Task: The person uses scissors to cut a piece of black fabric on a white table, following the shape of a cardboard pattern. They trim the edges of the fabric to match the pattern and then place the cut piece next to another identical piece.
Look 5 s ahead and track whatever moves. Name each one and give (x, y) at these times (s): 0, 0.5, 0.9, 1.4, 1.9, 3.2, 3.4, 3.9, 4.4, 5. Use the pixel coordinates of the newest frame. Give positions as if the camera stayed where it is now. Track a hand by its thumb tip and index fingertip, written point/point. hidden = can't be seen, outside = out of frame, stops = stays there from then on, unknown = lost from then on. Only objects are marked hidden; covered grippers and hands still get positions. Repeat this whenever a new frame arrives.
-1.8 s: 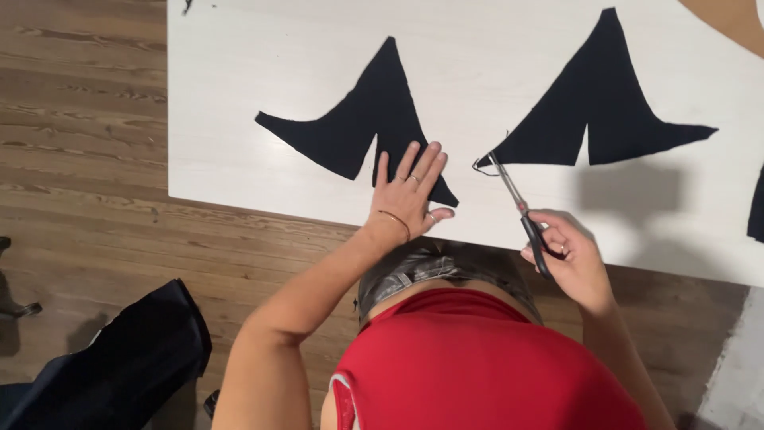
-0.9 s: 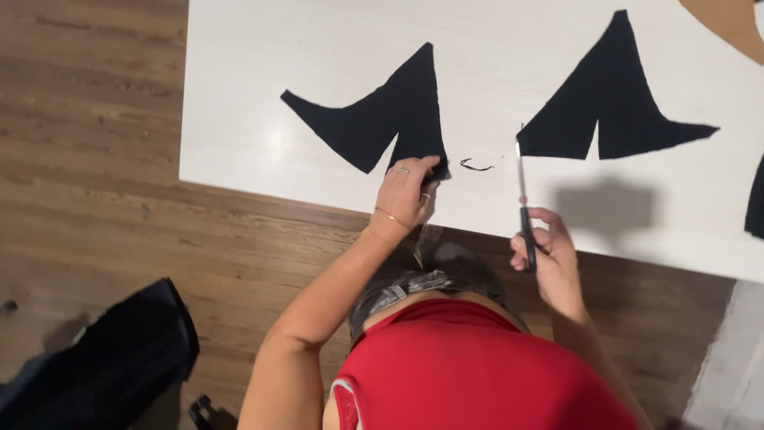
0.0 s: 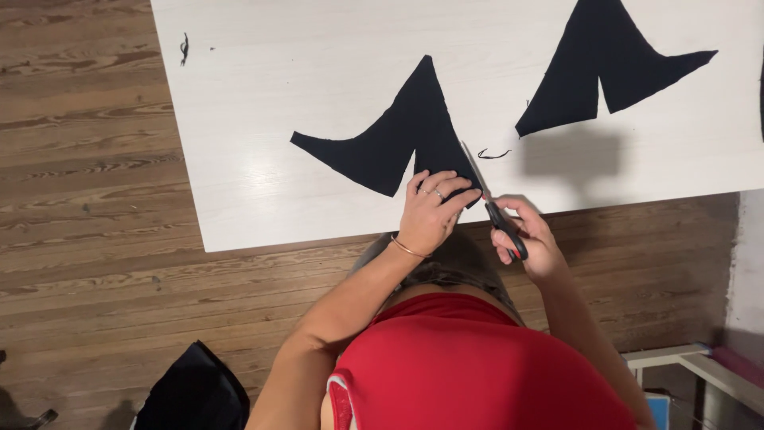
black notched triangular fabric piece: (399, 134) (400, 133) (402, 133) (405, 135) (406, 136) (409, 138) (410, 139) (412, 141) (414, 142) (420, 143)
left hand: (465, 200)/(479, 196) (467, 198)/(481, 196) (467, 201)/(481, 199) (468, 205)/(483, 201) (466, 204)/(483, 201) (458, 214)/(478, 210) (458, 213)/(477, 211) (457, 218)/(479, 215) (457, 223)/(478, 218) (480, 234)/(486, 207)
right hand: (493, 234)/(493, 207) (497, 235)/(497, 207) (487, 233)/(491, 206) (492, 235)/(493, 210) (486, 242)/(490, 213) (476, 242)/(485, 212) (478, 242)/(487, 213) (476, 240)/(486, 213) (473, 238)/(485, 210) (488, 224)/(503, 195)

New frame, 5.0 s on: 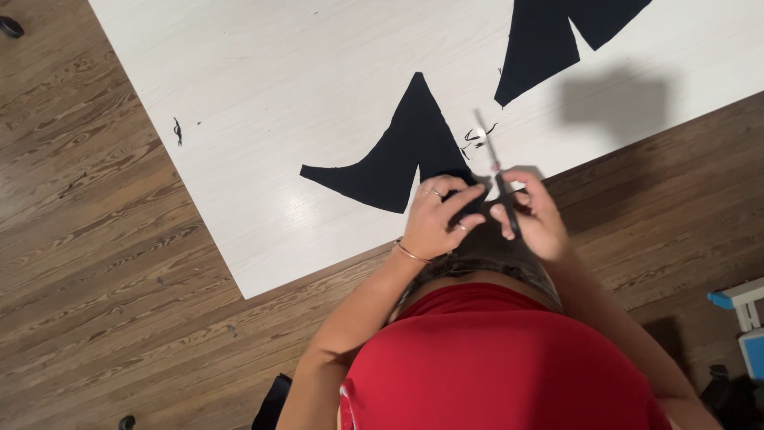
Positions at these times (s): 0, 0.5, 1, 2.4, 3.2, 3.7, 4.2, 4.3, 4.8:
scissors with black and red handles: (499, 177) (540, 173) (498, 201) (469, 204) stops
black notched triangular fabric piece: (400, 149) (352, 154) (354, 148) (361, 153) (365, 156) stops
left hand: (485, 218)/(484, 191) (409, 171)/(371, 130) (445, 223)/(444, 195) (446, 210)/(448, 205) (444, 216)/(451, 210) (442, 218)/(452, 210) stops
right hand: (489, 207)/(499, 172) (537, 211)/(541, 175) (518, 240)/(511, 203) (486, 240)/(481, 207) (482, 239)/(480, 205) (480, 238)/(477, 206) (484, 238)/(480, 206) (484, 239)/(479, 207) (475, 236)/(473, 203)

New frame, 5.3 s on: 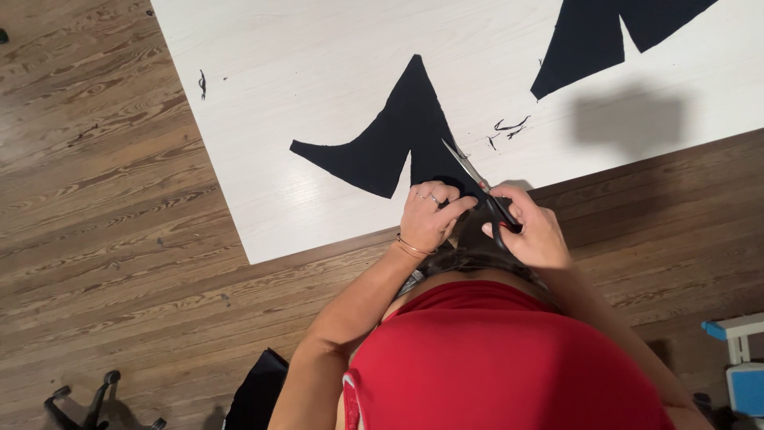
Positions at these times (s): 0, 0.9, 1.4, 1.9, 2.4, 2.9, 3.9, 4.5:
scissors with black and red handles: (487, 192) (710, 158) (763, 150) outside outside outside stops
black notched triangular fabric piece: (396, 135) (341, 122) (339, 125) (339, 125) (356, 107) (366, 111) (361, 106) (361, 106)
black notched triangular fabric piece: (616, 12) (616, 12) (616, 12) (616, 12) (616, 12) (616, 12) (603, 14) (482, 91)
left hand: (462, 211)/(472, 203) (401, 134)/(353, 96) (605, 180)/(594, 115) (579, 127)/(511, 98) (507, 109)/(438, 103) (434, 101)/(391, 64) outside (402, 119)/(390, 87)
right hand: (489, 229)/(492, 195) (664, 184)/(693, 170) (709, 176)/(740, 168) outside outside (577, 49)/outside (688, 30)/outside (547, 76)/(511, 42)

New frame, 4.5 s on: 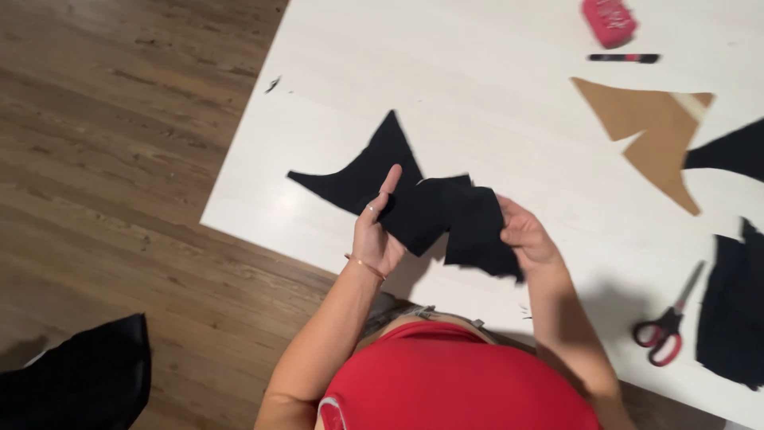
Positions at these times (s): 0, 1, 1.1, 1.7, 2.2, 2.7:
black notched triangular fabric piece: (451, 215) (385, 185) stops
left hand: (387, 194)/(395, 169) (299, 187)/(290, 149) (298, 176)/(287, 141) (481, 279)/(486, 258) (514, 316)/(516, 306) (529, 333)/(526, 312)
right hand: (499, 237)/(491, 199) (448, 232)/(456, 200) (459, 237)/(479, 206) (467, 289)/(501, 256) (667, 357)/(649, 352) outside

